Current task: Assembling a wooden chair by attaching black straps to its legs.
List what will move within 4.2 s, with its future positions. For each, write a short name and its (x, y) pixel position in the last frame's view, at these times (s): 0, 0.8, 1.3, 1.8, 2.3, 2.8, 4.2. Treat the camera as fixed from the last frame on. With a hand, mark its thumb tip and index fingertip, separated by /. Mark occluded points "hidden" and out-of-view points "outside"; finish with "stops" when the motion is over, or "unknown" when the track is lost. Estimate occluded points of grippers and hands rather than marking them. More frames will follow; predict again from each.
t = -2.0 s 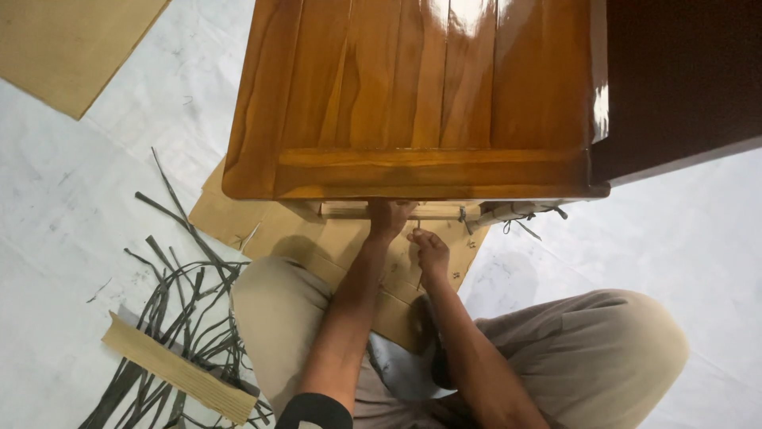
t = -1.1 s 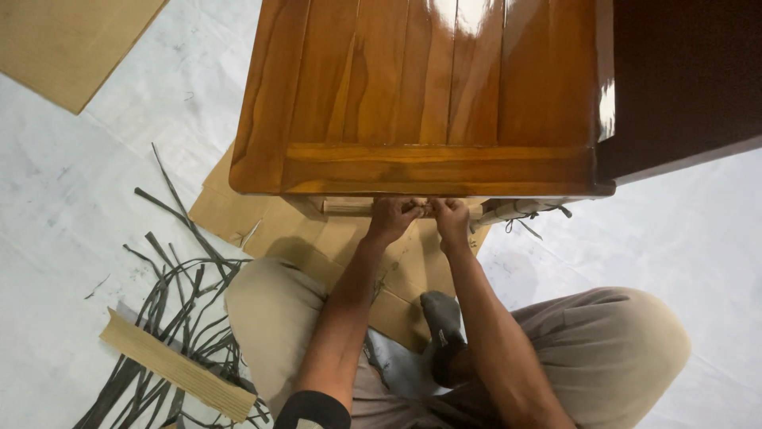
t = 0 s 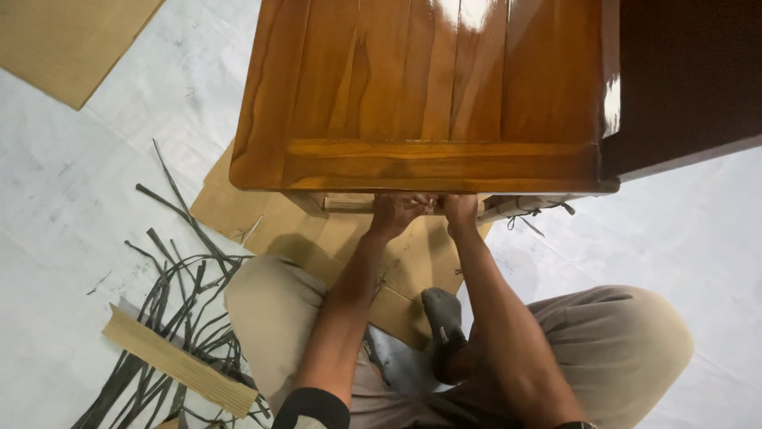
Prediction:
left hand: (430, 210)/(428, 205) (425, 207)/(420, 205) (423, 210)/(417, 195) (425, 196)/(412, 201) (423, 198)/(419, 195) (426, 207)/(423, 205) (423, 208)/(425, 205)
right hand: (445, 183)/(446, 186) (435, 226)/(434, 221) (410, 233)/(408, 223) (426, 220)/(424, 221) (423, 223)/(428, 233) (424, 218)/(425, 219) (431, 208)/(427, 208)

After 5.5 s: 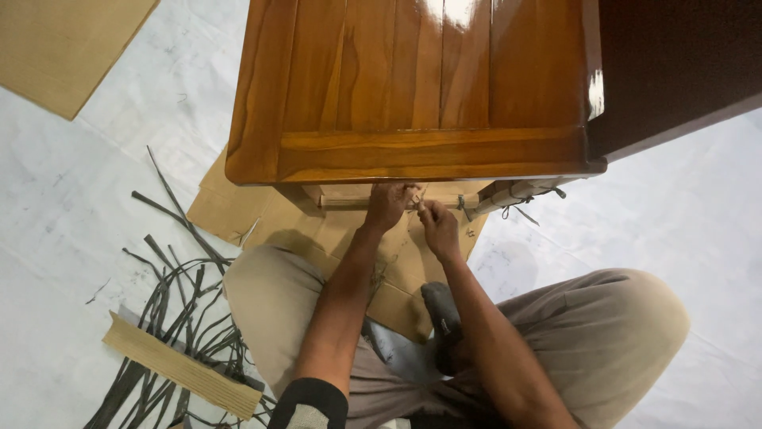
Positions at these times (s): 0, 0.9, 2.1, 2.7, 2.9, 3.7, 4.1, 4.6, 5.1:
left hand: (413, 191)/(414, 192) (428, 205)/(423, 198) (415, 187)/(409, 181) (420, 194)/(418, 194) (420, 191)/(415, 192) (415, 203)/(417, 200) (416, 206)/(418, 201) (415, 202)/(418, 198) (417, 199)/(421, 196)
right hand: (421, 205)/(419, 214) (428, 204)/(426, 208) (428, 212)/(426, 215) (424, 203)/(421, 196) (421, 206)/(420, 198) stops

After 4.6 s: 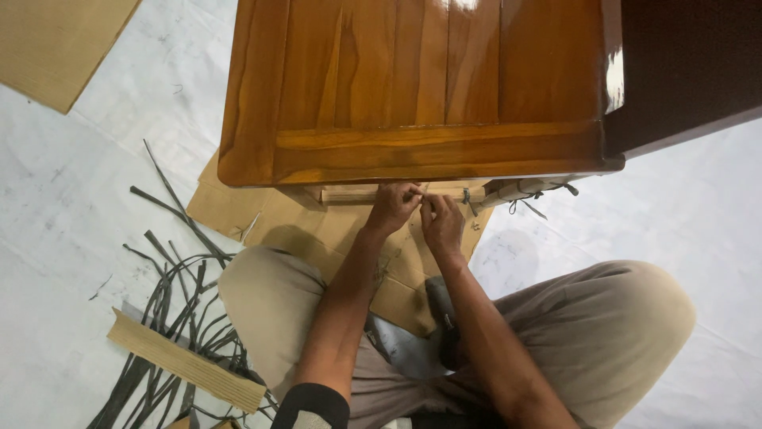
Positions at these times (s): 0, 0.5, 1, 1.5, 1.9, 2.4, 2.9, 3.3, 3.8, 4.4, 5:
tangled bunch of black strap scraps: hidden hidden hidden hidden hidden hidden hidden hidden hidden (264, 326) (253, 346)
left hand: (418, 199)/(421, 195) (419, 197)/(424, 193) (419, 201)/(416, 195) (418, 202)/(418, 196) (416, 200)/(417, 196) (414, 198)/(418, 193) (410, 194)/(415, 186) (392, 200)/(399, 187) (328, 264)/(319, 256) (267, 324)/(260, 320) (248, 320)/(240, 318)
right hand: (425, 200)/(424, 202) (426, 202)/(427, 200) (429, 199)/(428, 201) (426, 204)/(425, 201) (424, 207)/(425, 204) (425, 211)/(428, 216) (415, 224)/(420, 230) (403, 236)/(405, 239) (343, 267)/(349, 266) (325, 303)/(326, 292) (313, 288)/(320, 282)

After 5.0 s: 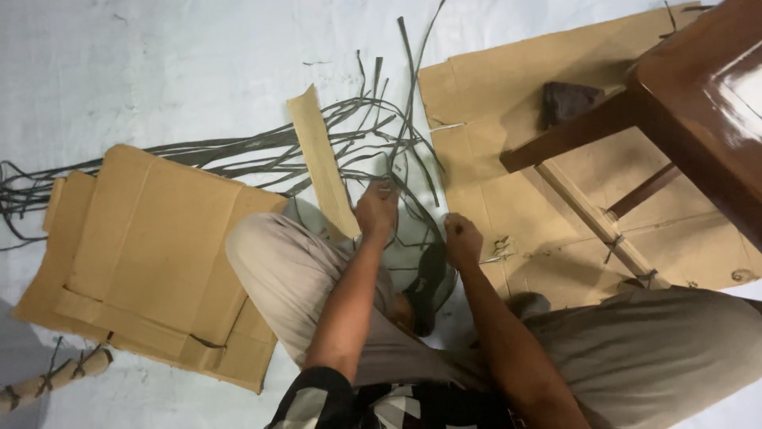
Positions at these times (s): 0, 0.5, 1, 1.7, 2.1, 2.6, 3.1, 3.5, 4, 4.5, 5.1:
glossy wooden chair: (718, 122) (718, 122) (718, 122) (718, 122) (718, 122) outside outside outside outside outside outside
short black strap: (388, 181) (438, 178) (486, 174) (549, 192) (598, 197) (577, 185) (590, 186) (592, 202) (596, 200) (616, 223) (602, 254)
tangled bunch of black strap scraps: (421, 212) (465, 227) (516, 222) (533, 260) (612, 259) stops
left hand: (393, 193)/(388, 187) (435, 185)/(434, 178) (496, 198)/(493, 193) (540, 209)/(536, 203) (581, 198)/(579, 195) (561, 179)/(561, 175) (569, 178)/(572, 175) (577, 200)/(575, 196) (576, 198)/(574, 194) (610, 224)/(609, 220) (593, 225)/(608, 210)
right hand: (445, 220)/(448, 221) (471, 200)/(466, 198) (505, 224)/(497, 224) (544, 266)/(542, 270) (704, 295)/(740, 310) (712, 290)/(727, 299) (743, 274)/(755, 281) (756, 282)/(761, 290) (758, 289)/(760, 292) (629, 235)/(620, 227) (586, 269)/(570, 283)

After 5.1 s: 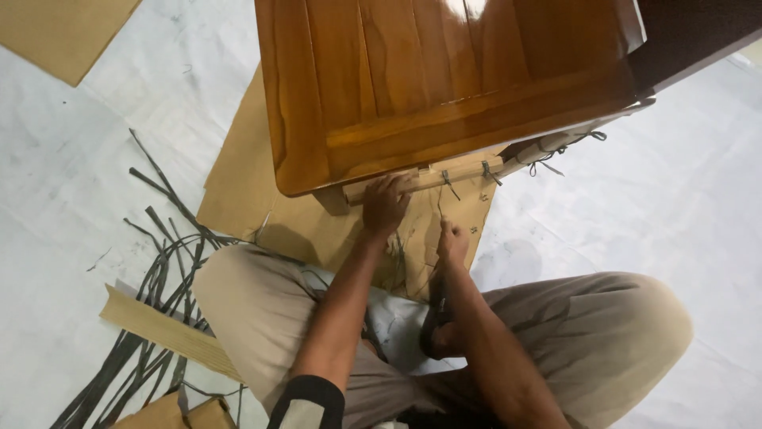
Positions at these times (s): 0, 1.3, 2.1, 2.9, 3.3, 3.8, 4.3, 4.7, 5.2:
short black strap: (439, 203) (415, 213) (420, 186) (429, 190) (425, 205) (423, 198) (425, 194) (423, 188) (426, 182)
left hand: (410, 194)/(409, 176) (409, 189)/(410, 192) (406, 171)/(404, 179) (417, 178)/(409, 184) (413, 196)/(417, 198) (417, 189)/(414, 185) (417, 177)/(407, 187) (422, 167)/(415, 171) (428, 185)/(424, 182)
right hand: (445, 217)/(446, 236) (424, 207)/(418, 209) (429, 151)/(426, 154) (452, 189)/(438, 203) (416, 207)/(420, 188) (423, 204)/(428, 213) (432, 207)/(432, 202) (430, 202)/(428, 197) (429, 196)/(428, 195)

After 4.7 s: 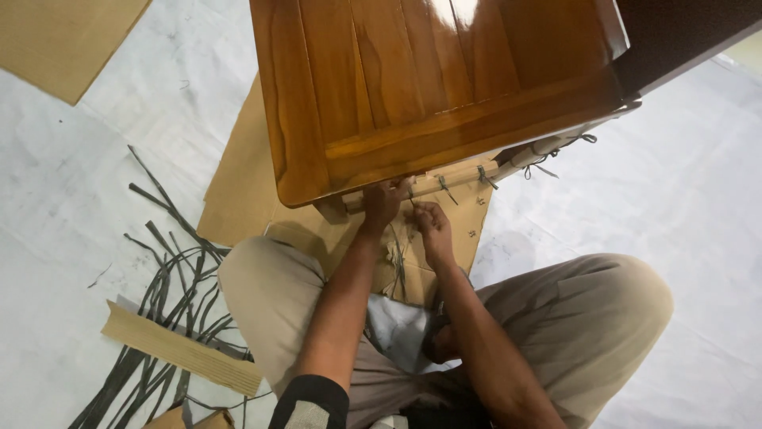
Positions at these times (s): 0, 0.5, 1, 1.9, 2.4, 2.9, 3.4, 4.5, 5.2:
left hand: (410, 175)/(404, 180) (416, 194)/(413, 191) (416, 198)/(416, 194) (411, 182)/(403, 185) (422, 180)/(410, 191) (395, 186)/(397, 182) (393, 185)/(389, 184) (414, 192)/(403, 200) (411, 192)/(401, 194)
right hand: (418, 211)/(416, 206) (416, 206)/(416, 205) (420, 193)/(418, 191) (424, 191)/(418, 201) (425, 190)/(422, 194) (422, 194)/(421, 200) (422, 200)/(420, 210) (416, 194)/(417, 193) (419, 194)/(418, 194)

